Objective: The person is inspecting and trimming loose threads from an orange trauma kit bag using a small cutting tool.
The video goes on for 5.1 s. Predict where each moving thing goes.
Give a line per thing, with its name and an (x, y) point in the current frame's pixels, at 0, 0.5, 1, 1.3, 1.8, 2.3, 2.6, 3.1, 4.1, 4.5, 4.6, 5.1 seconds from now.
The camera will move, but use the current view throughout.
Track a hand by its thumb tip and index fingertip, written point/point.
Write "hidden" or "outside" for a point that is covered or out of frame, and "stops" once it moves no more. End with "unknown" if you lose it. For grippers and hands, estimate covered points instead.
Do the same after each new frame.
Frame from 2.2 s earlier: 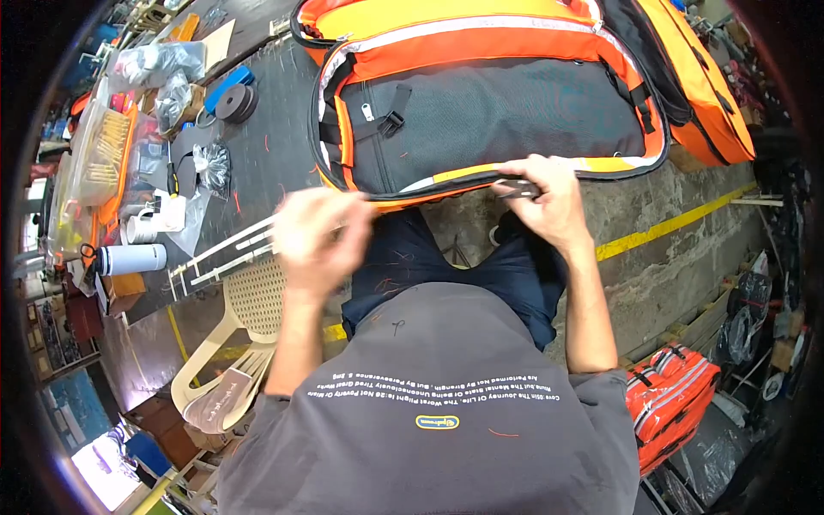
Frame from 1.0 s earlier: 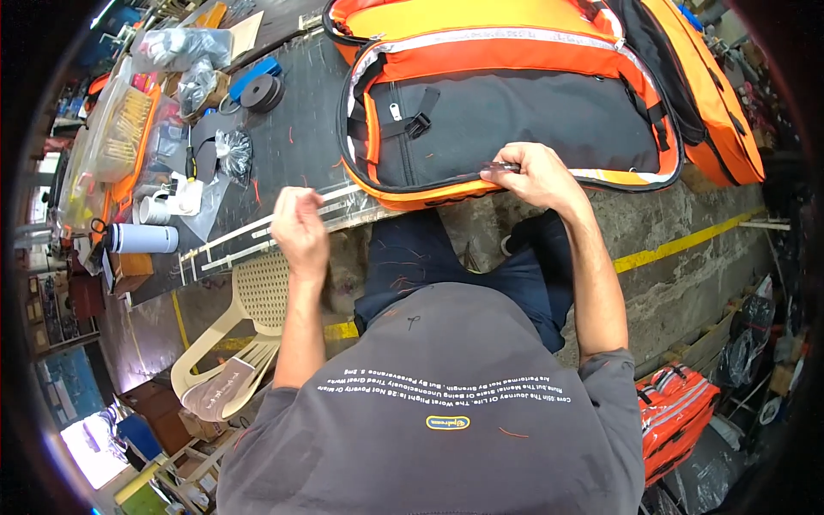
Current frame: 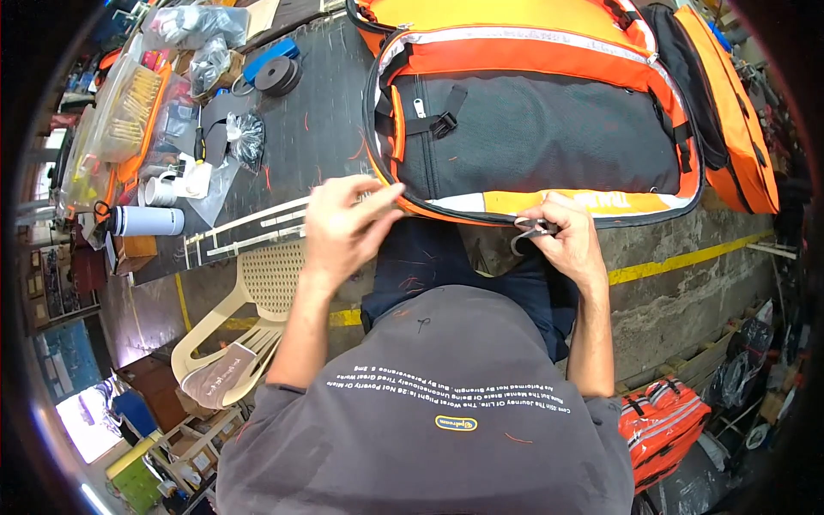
small thread snips: (536, 227) (535, 231) (540, 216) (514, 205) (450, 208) hidden hidden hidden hidden (443, 206) (521, 182) (582, 255)
left hand: (391, 210)/(388, 190) (270, 164)/(279, 172) (387, 202)/(383, 197) (380, 204)/(379, 195) (385, 208)/(378, 200) (400, 205)/(399, 202) (398, 207)/(397, 203) (399, 209)/(397, 205) (400, 209)/(397, 207) (398, 217)/(396, 218) (419, 223)/(404, 220) (462, 250)/(445, 256)
right hand: (526, 226)/(527, 216) (529, 228)/(527, 216) (527, 217)/(528, 207) (496, 207)/(507, 188) (439, 216)/(445, 189) (428, 216)/(427, 202) (429, 219)/(428, 208) (426, 218)/(426, 208) (427, 219)/(424, 205) (444, 206)/(447, 183) (496, 185)/(512, 158) (562, 221)/(576, 249)

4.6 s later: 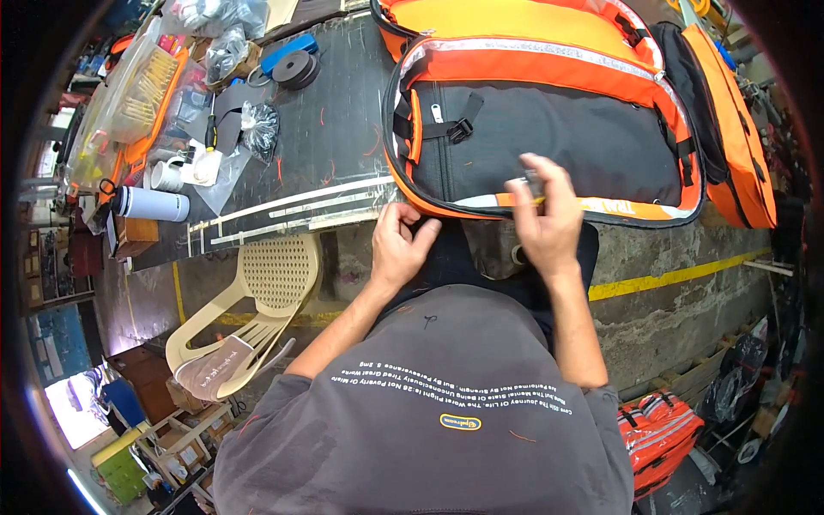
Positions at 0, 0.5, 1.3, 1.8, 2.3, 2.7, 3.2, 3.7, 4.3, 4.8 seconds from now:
open orange trauma kit bag: (541, 111) (541, 111) (553, 112) (553, 109) (559, 113) (558, 111) (551, 115) stops
small thread snips: (533, 185) (587, 258) (559, 207) (550, 169) (663, 271) (635, 230) (627, 255) (631, 261) (551, 254) (530, 267)
left hand: (429, 223)/(414, 219) (471, 250)/(454, 255) (478, 209)/(480, 207) (494, 199)/(487, 191) (340, 303)/(343, 285) (352, 297)/(347, 293) (483, 203)/(493, 194) (490, 205)/(491, 205) (492, 235)/(490, 222) (491, 236)/(495, 227)
right hand: (509, 187)/(525, 162) (569, 225)/(581, 252) (544, 191)/(547, 187) (538, 175)/(542, 171) (660, 247)/(650, 233) (623, 212)/(613, 222) (611, 236)/(613, 251) (615, 244)/(611, 251) (543, 243)/(545, 230) (533, 241)/(536, 235)

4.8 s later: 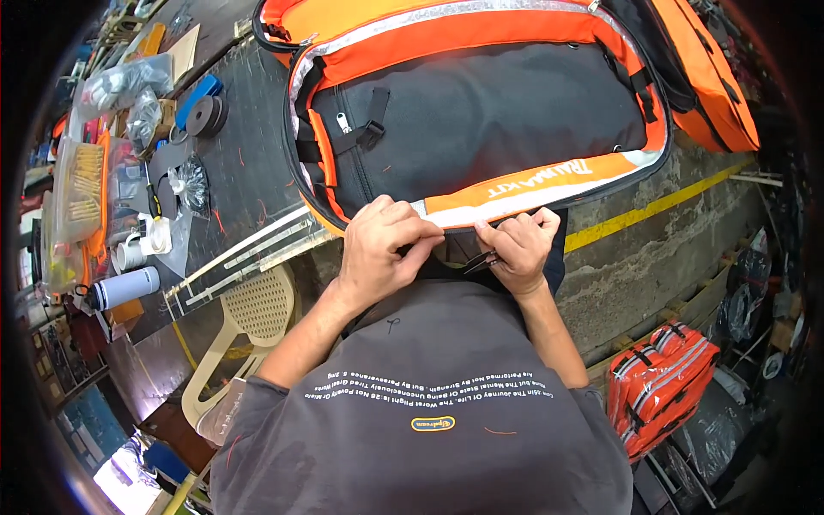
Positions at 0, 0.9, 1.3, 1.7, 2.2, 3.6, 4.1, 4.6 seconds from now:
open orange trauma kit bag: (470, 85) (488, 81) stops
small thread snips: (480, 260) (599, 201) (584, 213) stops
left hand: (428, 241)/(428, 232) (565, 189)/(564, 182) (560, 190)/(563, 174) (562, 191)/(565, 176) (561, 190)/(563, 176) (548, 181)/(558, 175) (554, 190)/(558, 181) (558, 195)/(559, 182)
right hand: (478, 231)/(479, 225) (576, 184)/(574, 193) (580, 210)/(593, 209) (582, 214)/(597, 212) (577, 209)/(581, 205) (571, 210)/(581, 208) (571, 210)/(581, 212) (574, 211)/(588, 213)

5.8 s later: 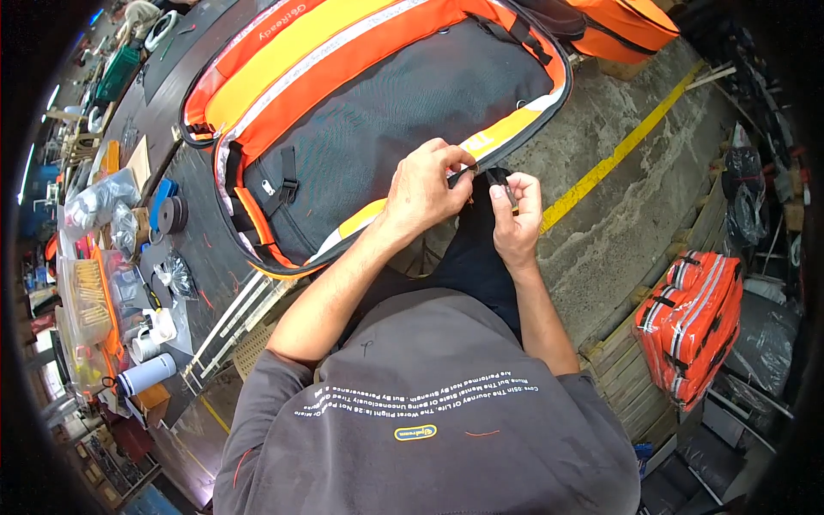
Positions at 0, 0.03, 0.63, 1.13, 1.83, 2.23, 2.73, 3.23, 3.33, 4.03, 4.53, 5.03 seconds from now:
small thread snips: (506, 188) (506, 188) (499, 186) (498, 179) (492, 177) (495, 179) (499, 184) (502, 186) (497, 185) (472, 177) (471, 181) (474, 186)
left hand: (468, 175)/(463, 163) (468, 175)/(464, 164) (460, 150)/(462, 158) (452, 154)/(455, 157) (451, 154)/(455, 157) (446, 150)/(447, 155) (454, 164)/(456, 151) (433, 141)/(436, 151) (426, 142)/(429, 152) (432, 145)/(429, 151) (433, 163)/(430, 160) (416, 153)/(415, 158)
right hand: (492, 187)/(502, 181) (494, 185)/(503, 179) (487, 181)/(502, 174) (488, 173)/(500, 168) (484, 170)/(495, 167) (484, 171)/(495, 172) (486, 179)/(500, 173) (488, 182)/(503, 175) (485, 182)/(499, 175) (462, 173)/(476, 170) (461, 176)/(474, 175) (462, 181)/(474, 179)

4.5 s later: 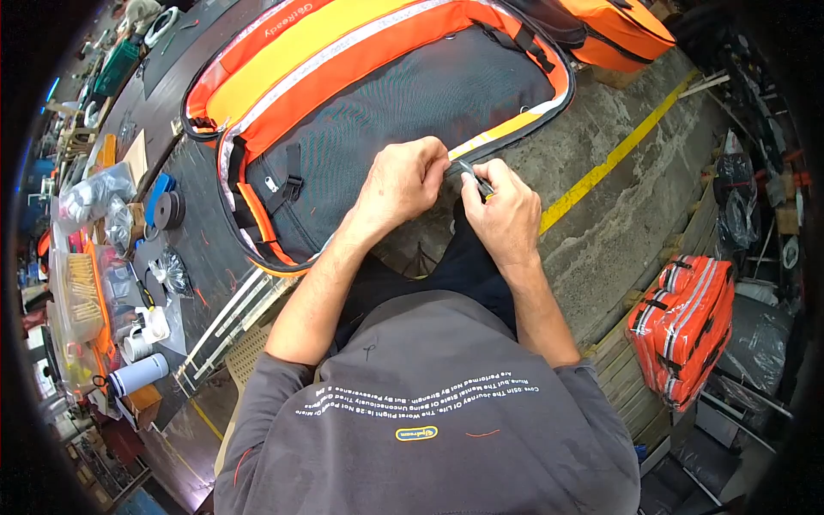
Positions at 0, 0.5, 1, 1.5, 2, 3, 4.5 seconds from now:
small thread snips: (478, 180) (481, 185) (455, 186) (552, 159) (541, 144) hidden hidden
left hand: (441, 161)/(438, 159) (425, 151)/(424, 156) (430, 155)/(428, 162) (483, 243)/(490, 227) (493, 138)/(493, 127) (467, 150)/(473, 149) (484, 181)/(476, 186)
right hand: (468, 175)/(481, 174) (469, 180)/(481, 179) (445, 183)/(458, 180) (537, 151)/(536, 151) (525, 135)/(522, 144) (488, 157)/(489, 155) (509, 177)/(507, 168)

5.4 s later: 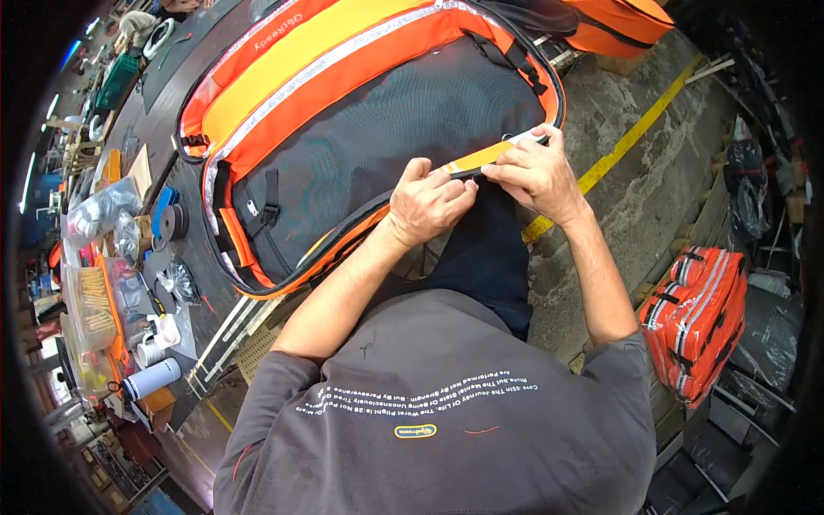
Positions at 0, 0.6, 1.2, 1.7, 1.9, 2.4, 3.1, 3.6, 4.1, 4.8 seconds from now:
open orange trauma kit bag: (363, 122) (361, 121) (352, 120) (366, 118) (375, 117) stops
small thread snips: hidden hidden hidden (556, 149) (553, 175) (543, 181) (547, 181) (545, 173) (568, 168) (552, 162)
left hand: (472, 189)/(471, 188) (446, 255)/(421, 261) (285, 210)/(278, 217) (508, 168)/(503, 159) (513, 159)/(512, 157) (520, 163)/(518, 153) (518, 157)/(511, 156) (524, 160)/(523, 152) (522, 165)/(525, 160) (518, 152)/(515, 157)
right hand: (498, 177)/(491, 171) (555, 128)/(565, 132) (544, 108)/(544, 111) (538, 142)/(538, 140) (530, 162)/(536, 155) (532, 166)/(534, 164) (533, 169)/(539, 163) (536, 161)/(530, 165) (553, 157)/(546, 157) (551, 169)/(555, 156)

